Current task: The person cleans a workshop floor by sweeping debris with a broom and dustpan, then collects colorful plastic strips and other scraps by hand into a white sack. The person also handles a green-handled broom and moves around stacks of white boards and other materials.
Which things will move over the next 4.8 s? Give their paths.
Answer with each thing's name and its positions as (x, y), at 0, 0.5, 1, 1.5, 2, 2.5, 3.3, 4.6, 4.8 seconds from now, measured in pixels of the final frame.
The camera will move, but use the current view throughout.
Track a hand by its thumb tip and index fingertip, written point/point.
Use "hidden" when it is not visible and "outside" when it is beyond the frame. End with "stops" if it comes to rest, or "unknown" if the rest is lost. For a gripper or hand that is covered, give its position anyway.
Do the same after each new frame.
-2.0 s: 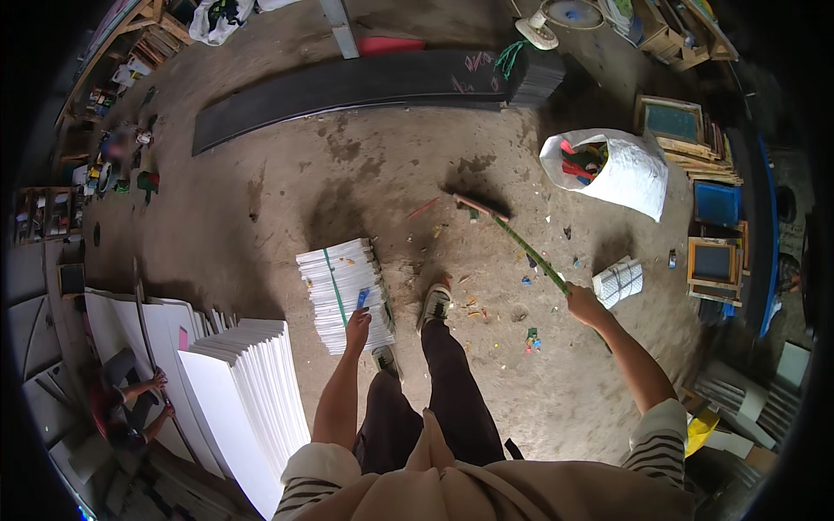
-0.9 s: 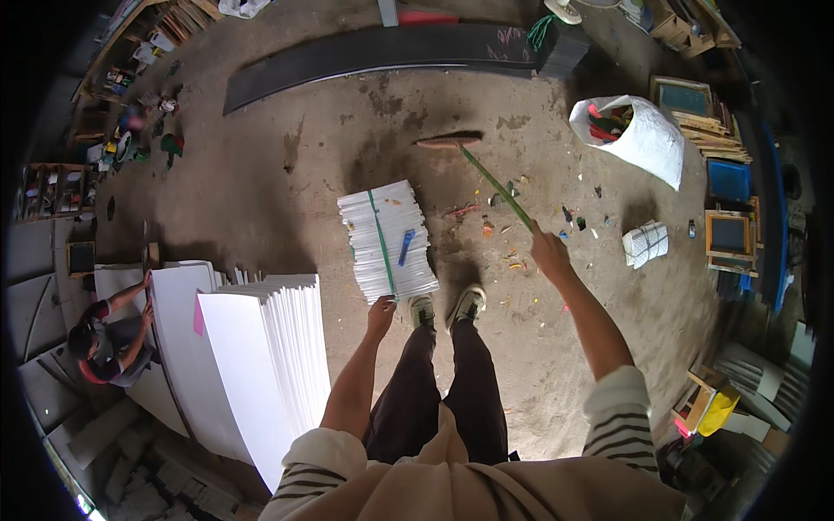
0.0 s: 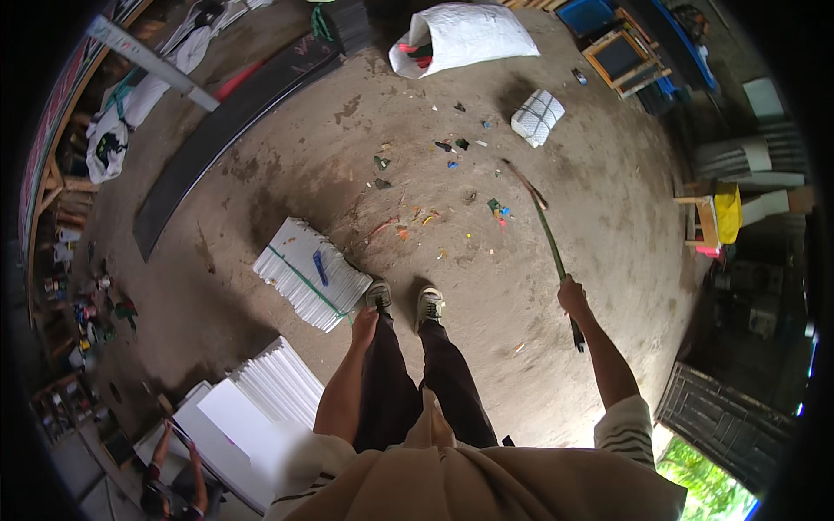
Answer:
green-handled broom: (550, 238) (487, 260) (532, 315) (465, 306) (544, 392) (498, 368) (481, 355) (454, 222) (425, 253)
left hand: (377, 312)/(374, 305) (344, 312)/(342, 305) (355, 295)/(354, 288) (349, 303)/(349, 295) (368, 312)/(369, 304) (381, 325)/(382, 317) (345, 307)/(345, 299) (360, 336)/(355, 329) (375, 329)/(369, 323)
right hand: (560, 285)/(564, 278) (493, 302)/(497, 298) (529, 355)/(531, 351) (461, 347)/(462, 344) (528, 420)/(528, 417) (488, 404)/(489, 399) (467, 390)/(471, 383) (501, 245)/(484, 233) (464, 269)/(450, 263)

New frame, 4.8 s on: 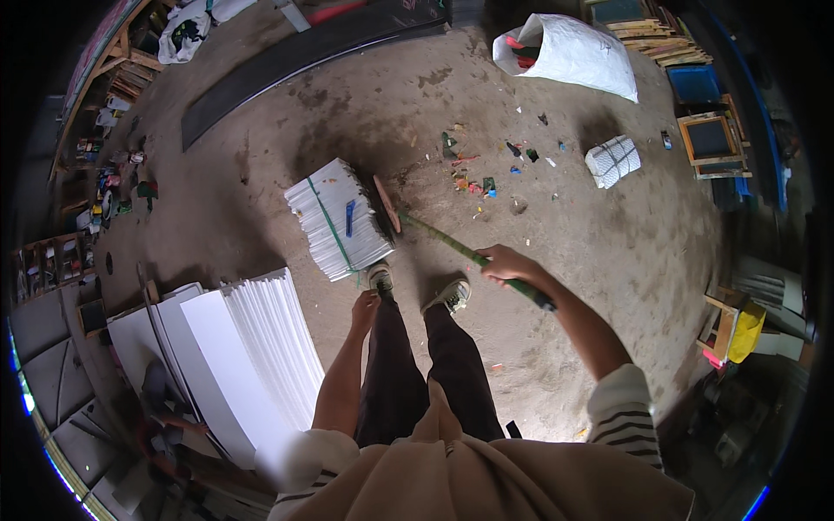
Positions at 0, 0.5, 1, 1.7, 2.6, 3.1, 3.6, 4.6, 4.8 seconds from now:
green-handled broom: (456, 245) (544, 217) (472, 125) (465, 124) (552, 137) (601, 138) (582, 198) (570, 234) (605, 242)
bunch of colorful plastic scraps: (472, 180) (490, 187) (486, 177) (486, 177) (486, 177) (486, 177) (504, 168) (486, 176) (486, 176)
left hand: (378, 298)/(375, 289) (377, 307)/(374, 298) (377, 286)/(374, 278) (388, 257)/(385, 250) (455, 267)/(450, 260) (460, 251)/(453, 245) (443, 265)/(438, 258) (399, 292)/(396, 282) (403, 295)/(400, 285)
right hand: (488, 276)/(476, 265) (580, 249)/(569, 240) (497, 162)/(497, 154) (521, 168)/(504, 145) (584, 183)/(580, 166) (621, 178)/(619, 161) (612, 244)/(607, 223) (584, 288)/(586, 267) (599, 279)/(601, 276)

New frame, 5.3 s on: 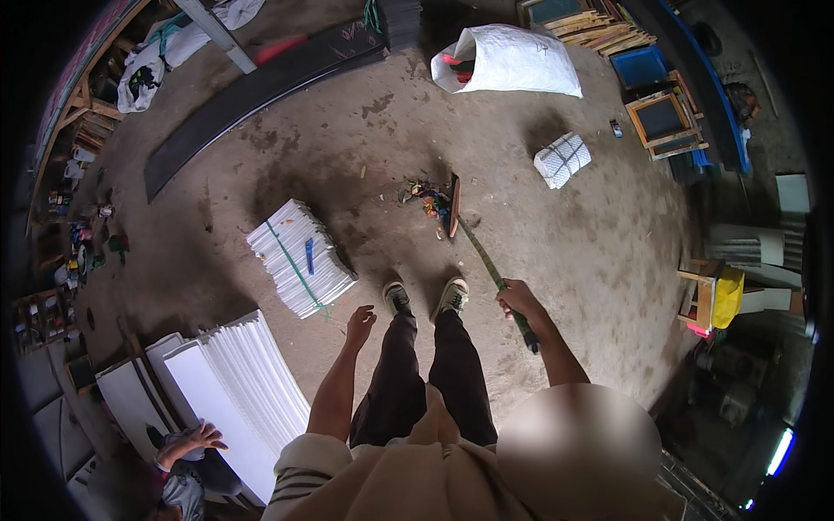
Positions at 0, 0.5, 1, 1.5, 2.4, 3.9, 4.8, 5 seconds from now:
green-handled broom: (485, 258) (496, 220) (504, 208) (493, 253) (526, 230) (492, 232) (429, 194) (416, 204)
bunch of colorful plastic scraps: (433, 201) (410, 210) stops
left hand: (375, 316)/(371, 306) (362, 324)/(358, 315) (362, 321)/(356, 311) (379, 342)/(373, 334) (400, 348)/(391, 340) (400, 352)/(388, 346) (408, 357)/(398, 350) (405, 354)/(396, 347)
right hand: (499, 297)/(497, 294) (498, 253)/(502, 251) (526, 248)/(526, 238) (519, 289)/(514, 271) (564, 261)/(559, 250) (512, 250)/(516, 250) (464, 213)/(463, 207) (448, 220)/(448, 215)

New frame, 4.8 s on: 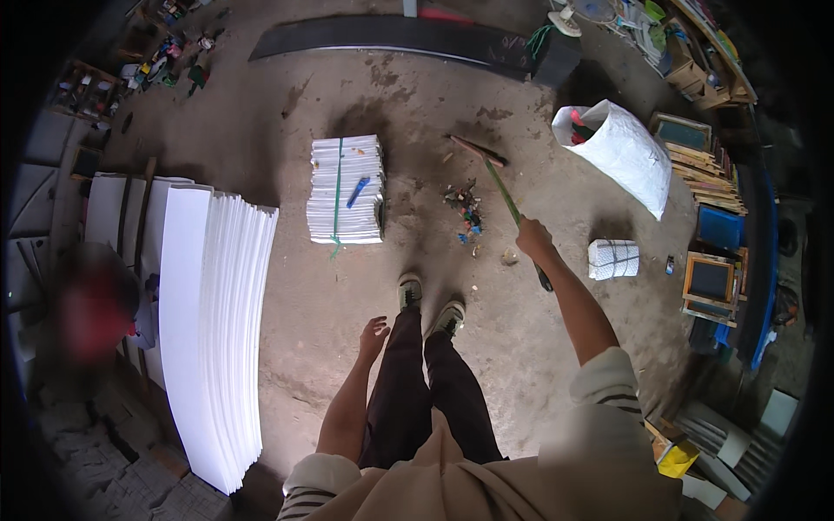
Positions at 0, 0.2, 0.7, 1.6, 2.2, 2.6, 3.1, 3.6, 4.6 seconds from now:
green-handled broom: (506, 195) (490, 200) (533, 256) (539, 250) (433, 212) (263, 246) (248, 259) (246, 289) (246, 289)
bunch of colorful plastic scraps: (465, 210) (465, 210) (469, 228) (472, 235) stops
left hand: (387, 328)/(382, 316) (387, 323)/(382, 312) (384, 296)/(380, 285) (402, 331)/(398, 320) (404, 269)/(386, 228) (237, 271)/(226, 265) (210, 267)/(207, 265) (231, 276)/(219, 272) (451, 239)/(444, 224)
right hand: (522, 232)/(523, 227) (504, 230)/(506, 226) (568, 293)/(559, 269) (553, 286)/(553, 282) (389, 225)/(380, 242) (204, 276)/(207, 265) (204, 267)/(202, 256) (273, 234)/(269, 220) (494, 258)/(504, 234)

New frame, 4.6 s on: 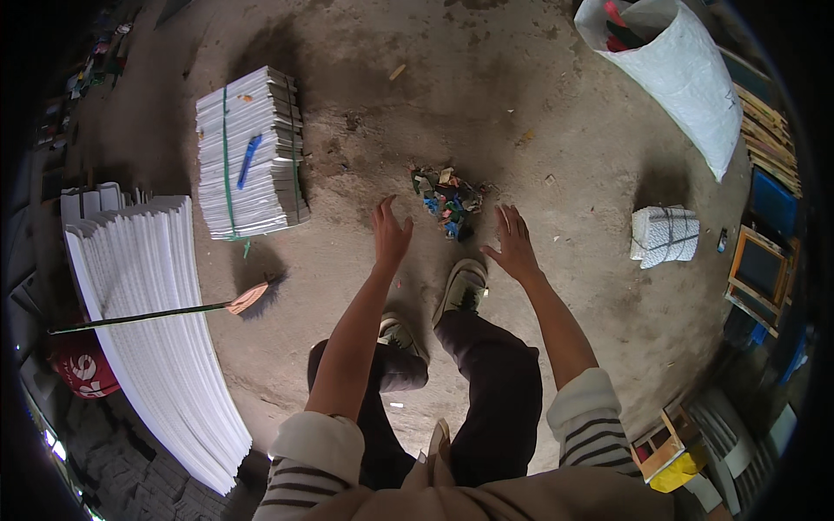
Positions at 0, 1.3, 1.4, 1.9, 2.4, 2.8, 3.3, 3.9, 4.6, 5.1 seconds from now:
bunch of colorful plastic scraps: (448, 199) (440, 183) (435, 182) (432, 196) (477, 194) (483, 200) (496, 197) (482, 199) (508, 200) (510, 213)
left hand: (408, 220)/(394, 196) (436, 185)/(428, 166) (430, 184)/(418, 166) (410, 188)/(407, 171) (433, 188)/(434, 178) (461, 211)/(468, 199) (427, 194)/(421, 184) (466, 208)/(466, 200) (463, 222)/(477, 202) (463, 215)/(474, 209)
right hand: (484, 248)/(502, 209) (436, 199)/(436, 170) (440, 200)/(433, 176) (446, 195)/(436, 188) (471, 185)/(472, 182) (475, 193)/(477, 192) (489, 190)/(492, 191) (476, 197)/(479, 199) (501, 197)/(506, 199) (502, 209)/(508, 209)

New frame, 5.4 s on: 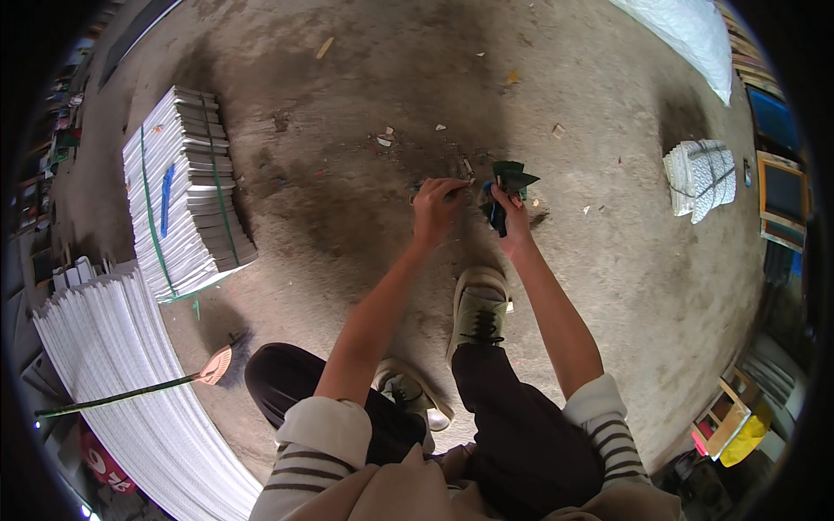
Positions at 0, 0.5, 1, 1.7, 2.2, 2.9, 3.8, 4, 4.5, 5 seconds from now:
white woven sack: (683, 33) (683, 33) (683, 33) (683, 33) (683, 33) (683, 33) outside outside outside outside
bunch of colorful plastic scraps: (506, 191) (479, 186) (477, 158) outside hidden hidden hidden hidden hidden hidden
left hand: (460, 194)/(464, 182) (463, 195)/(465, 173) (478, 186)/(467, 152) outside unknown
right hand: (495, 189)/(500, 189) (482, 173)/(467, 166) (478, 149)/(459, 147) outside unknown

